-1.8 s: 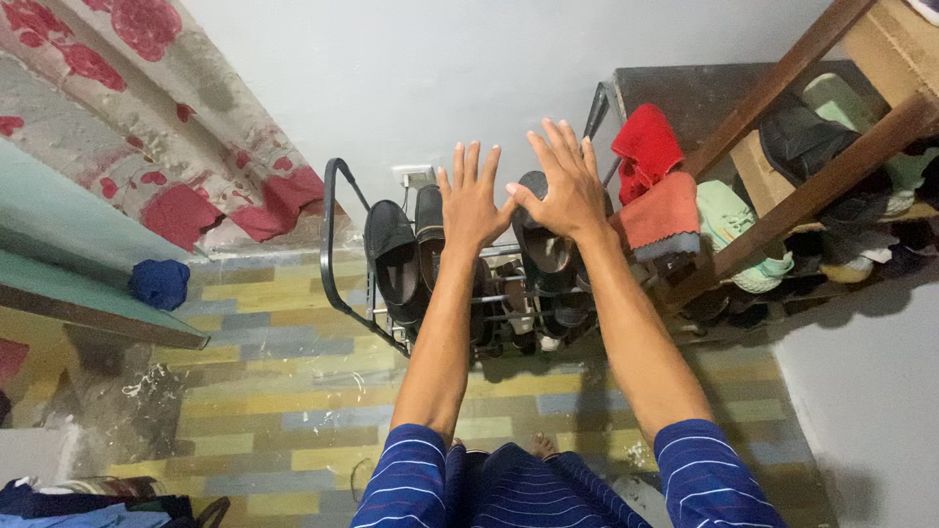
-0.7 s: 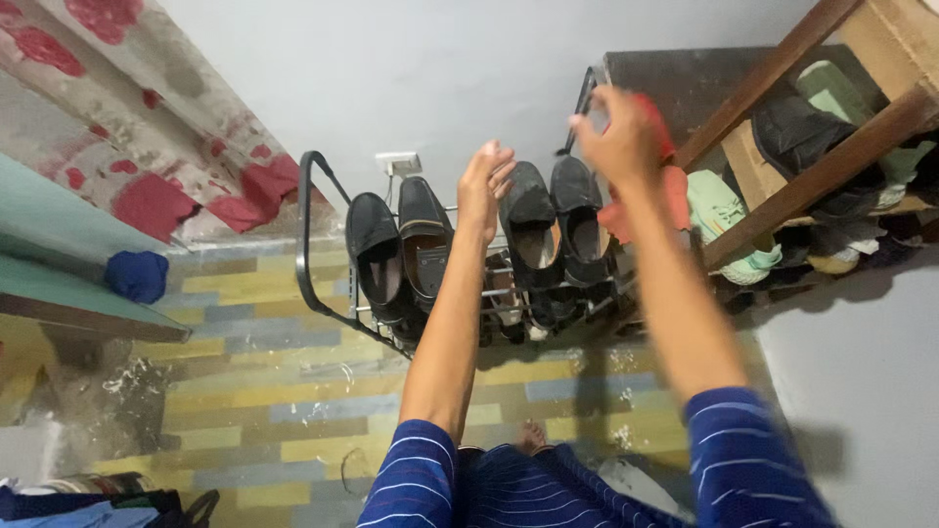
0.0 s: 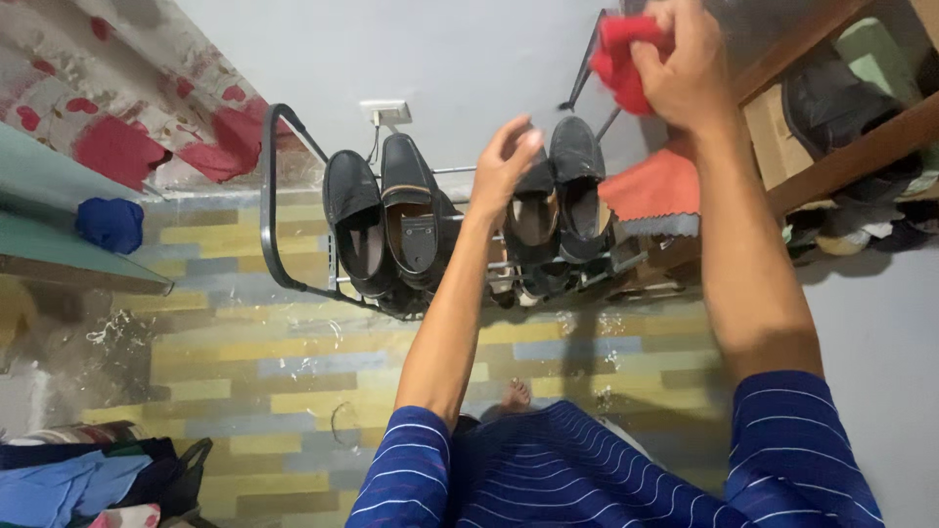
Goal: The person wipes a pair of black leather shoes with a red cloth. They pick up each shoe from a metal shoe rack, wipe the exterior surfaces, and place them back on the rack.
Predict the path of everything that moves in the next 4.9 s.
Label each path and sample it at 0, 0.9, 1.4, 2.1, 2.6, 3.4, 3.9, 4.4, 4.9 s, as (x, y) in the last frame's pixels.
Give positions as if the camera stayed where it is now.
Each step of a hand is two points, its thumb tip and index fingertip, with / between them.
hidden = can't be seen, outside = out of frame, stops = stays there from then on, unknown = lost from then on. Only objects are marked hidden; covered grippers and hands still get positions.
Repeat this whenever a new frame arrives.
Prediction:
red cloth: (624, 62) (449, 224) (437, 213) (457, 191) (502, 198) (473, 112) (391, 102) (412, 89) (416, 99)
black leather loafer with striped band: (409, 202) (409, 202) (409, 202) (409, 202) (398, 185) (412, 170) (404, 138) (411, 148) (420, 155)
left hand: (532, 139)/(526, 121) (457, 185)/(458, 159) (416, 165)/(419, 161) (420, 186)/(432, 165) (421, 180)/(423, 201) (404, 171)/(426, 167) (402, 154)/(425, 140) (417, 163)/(442, 147) (405, 172)/(440, 157)
right hand: (649, 48)/(661, 30) (482, 157)/(468, 147) (482, 168)/(469, 152) (487, 164)/(481, 150) (511, 190)/(531, 153) (493, 106)/(540, 87) (420, 144)/(407, 112) (450, 133)/(429, 111) (451, 144)/(433, 121)

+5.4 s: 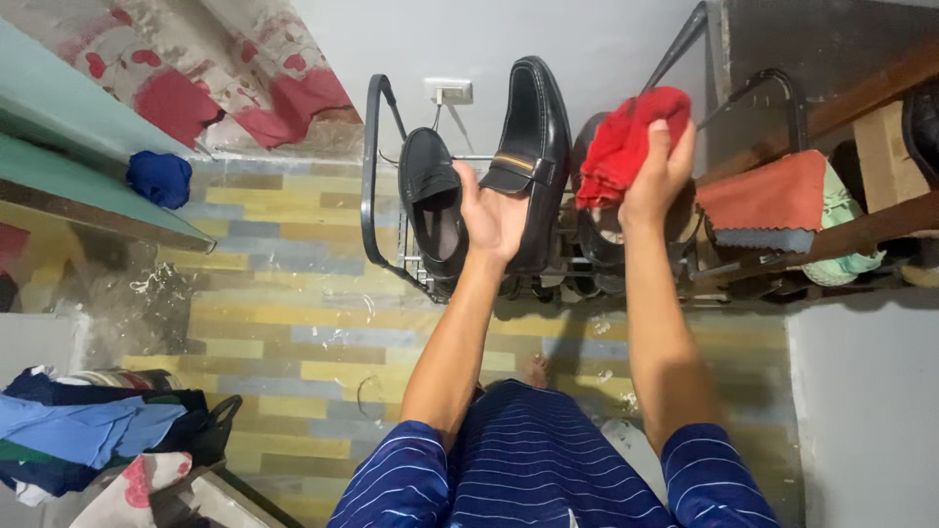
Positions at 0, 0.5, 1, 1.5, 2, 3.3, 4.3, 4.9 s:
red cloth: (628, 144) (540, 190) (551, 181) (601, 106) (599, 123) (654, 151) (633, 156) (614, 195)
black leather loafer with striped band: (525, 164) (502, 148) (516, 142) (550, 158) (562, 140) (637, 109) (633, 78) (617, 80)
left hand: (454, 162)/(524, 142) (433, 161)/(497, 128) (438, 157)/(520, 125) (493, 161)/(552, 151) (503, 141)/(564, 129) (610, 128)/(652, 132) (596, 117)/(638, 107) (602, 101)/(626, 105)
right hand: (661, 120)/(669, 99) (546, 197)/(547, 153) (546, 192)/(558, 151) (609, 101)/(630, 51) (600, 131)/(623, 84) (661, 144)/(687, 113) (637, 162)/(662, 123) (611, 186)/(646, 159)

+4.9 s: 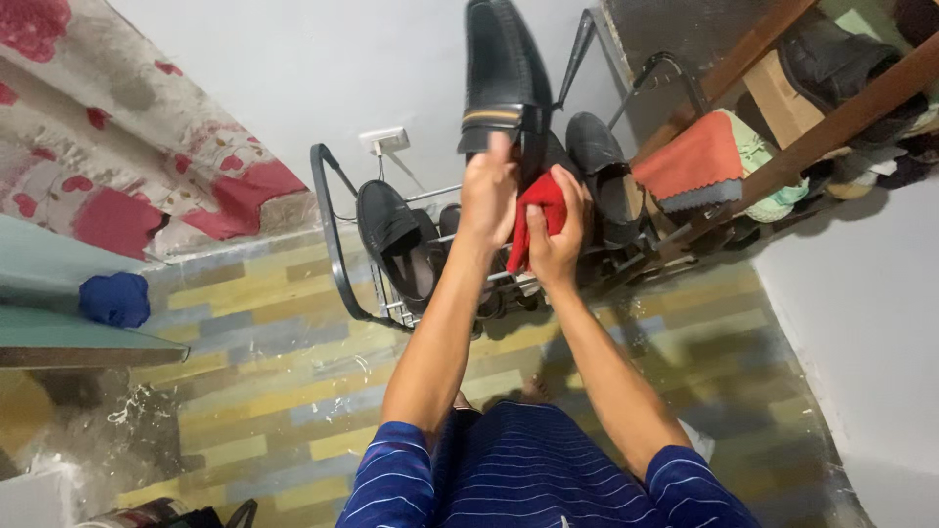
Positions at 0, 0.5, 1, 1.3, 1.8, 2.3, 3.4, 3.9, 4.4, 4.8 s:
red cloth: (537, 213) (565, 183) (556, 189) (541, 242) (545, 230) (558, 235) (570, 290) (541, 262) (471, 231) (445, 215)
black leather loafer with striped band: (503, 113) (530, 130) (516, 145) (505, 163) (476, 188) (498, 194) (505, 217) (505, 217) (505, 217) (491, 228)
left hand: (497, 132)/(523, 128) (545, 195)/(551, 161) (536, 186)/(553, 169) (518, 173)/(542, 183) (543, 211)/(539, 232) (546, 198)/(553, 228) (559, 239)/(553, 229) (534, 258)/(536, 231) (456, 227)/(428, 204) (448, 221)/(427, 190)
right hand: (531, 205)/(556, 172) (560, 168)/(579, 150) (554, 179)/(568, 144) (526, 249)/(552, 200) (535, 221)/(541, 201) (540, 235)/(560, 208) (591, 277)/(586, 255) (578, 236)/(554, 219) (534, 217)/(538, 201) (506, 232)/(524, 205)

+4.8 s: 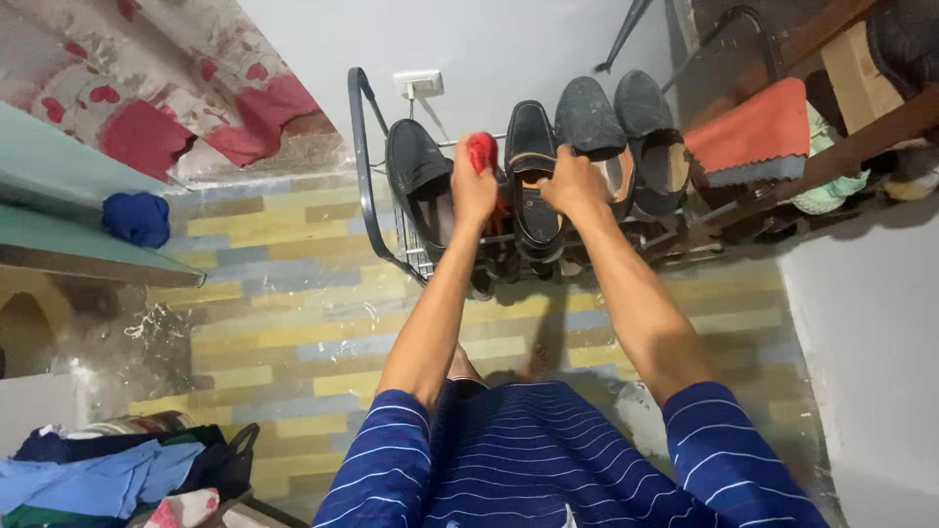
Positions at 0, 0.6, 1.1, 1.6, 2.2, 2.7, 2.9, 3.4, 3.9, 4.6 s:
red cloth: (483, 158) (486, 167) (516, 194) (520, 181) (481, 85) (504, 87) (517, 138) (497, 62) (480, 108) (503, 85)
black leather loafer with striped band: (533, 169) (524, 157) (564, 117) (557, 122) (535, 163) (551, 163) (564, 143) (547, 170) (544, 202) (548, 177)
left hand: (485, 165)/(469, 129) (496, 171)/(490, 153) (526, 212)/(511, 178) (544, 199)/(515, 161) (494, 92)/(484, 58) (521, 117)/(503, 75) (531, 165)/(514, 122) (503, 71)/(500, 40) (559, 114)/(533, 120) (542, 115)/(538, 72)
right hand: (543, 184)/(565, 158) (552, 177)/(557, 148) (587, 137)/(602, 106) (577, 156)/(587, 113) (560, 200)/(552, 143) (568, 203)/(569, 142) (579, 186)/(587, 125) (571, 191)/(564, 142) (573, 200)/(555, 159) (573, 196)/(577, 146)

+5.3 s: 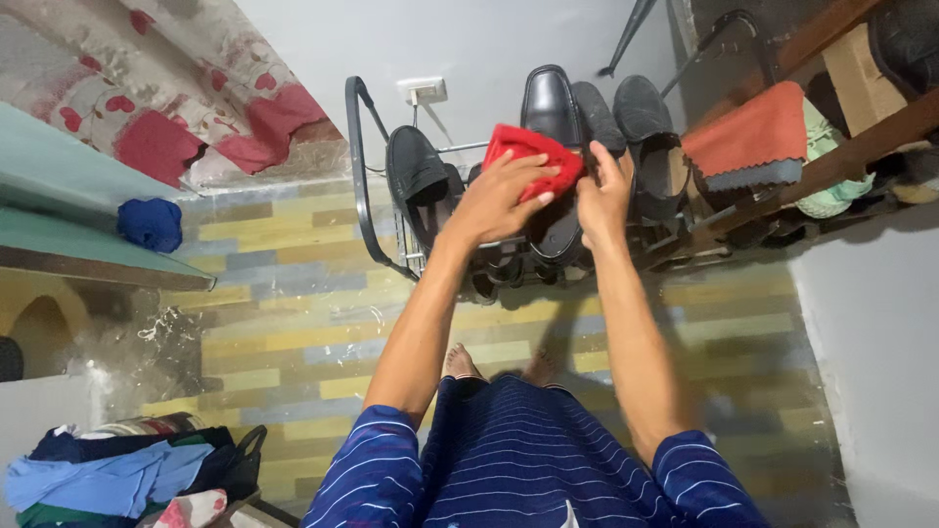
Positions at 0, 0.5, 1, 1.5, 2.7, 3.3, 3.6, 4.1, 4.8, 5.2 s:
red cloth: (534, 158) (531, 155) (529, 156) (473, 101) (504, 111) (453, 191) (478, 192) (583, 181) (562, 161) (540, 191)
black leather loafer with striped band: (553, 161) (549, 157) (541, 174) (519, 187) (541, 159) (510, 174) (508, 170) (502, 160) (513, 153) (496, 143)
left hand: (550, 198)/(556, 169) (565, 185)/(564, 148) (535, 172)/(542, 135) (470, 111)/(461, 73) (505, 139)/(506, 122) (430, 168)/(436, 161) (457, 173)/(454, 156) (542, 171)/(530, 159) (536, 222)/(537, 188) (522, 181)/(520, 145)
right hand: (585, 179)/(592, 142) (573, 182)/(588, 139) (569, 191)/(575, 147) (550, 208)/(550, 165) (562, 192)/(567, 154) (526, 185)/(537, 160) (536, 173)/(543, 160) (599, 167)/(606, 143) (553, 153)/(555, 141) (532, 202)/(542, 162)

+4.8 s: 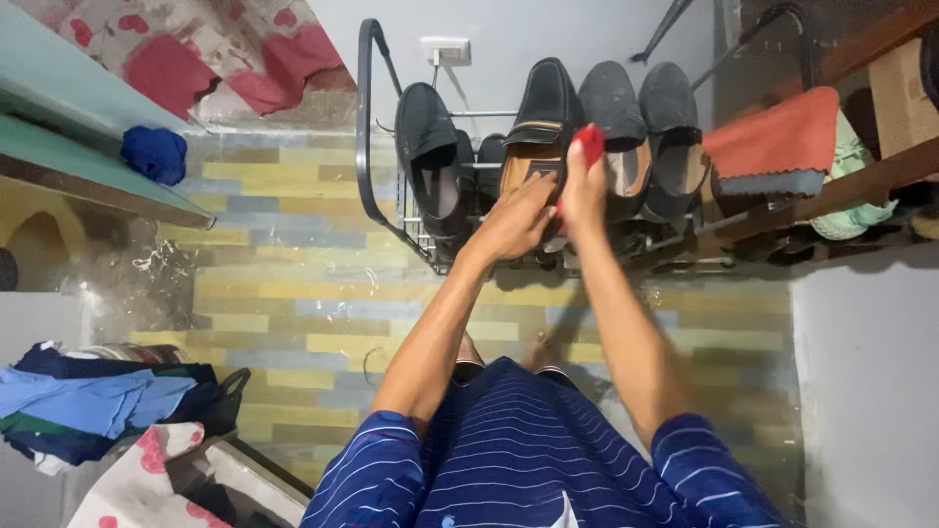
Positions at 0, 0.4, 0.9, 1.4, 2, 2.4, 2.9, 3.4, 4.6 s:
red cloth: (585, 151) (561, 178) (583, 191) (651, 162) (595, 105) (572, 122) (547, 214) (558, 182) (569, 232)
black leather loafer with striped band: (538, 136) (522, 124) (534, 122) (583, 161) (546, 182) (544, 192) (530, 130) (538, 121) (529, 117)
left hand: (552, 210)/(557, 176) (543, 167)/(546, 129) (574, 177)/(572, 166) (587, 173)/(606, 124) (564, 143)/(573, 114) (542, 126)/(540, 129) (512, 97)/(514, 94) (523, 102)/(522, 103) (491, 86)/(495, 86)
right hand: (578, 142)/(581, 130) (552, 188)/(568, 149) (536, 208)/(594, 155) (612, 179)/(651, 117) (589, 140)/(589, 88) (558, 142)/(565, 102) (541, 227)/(550, 192) (555, 191)/(567, 149) (564, 236)/(580, 206)

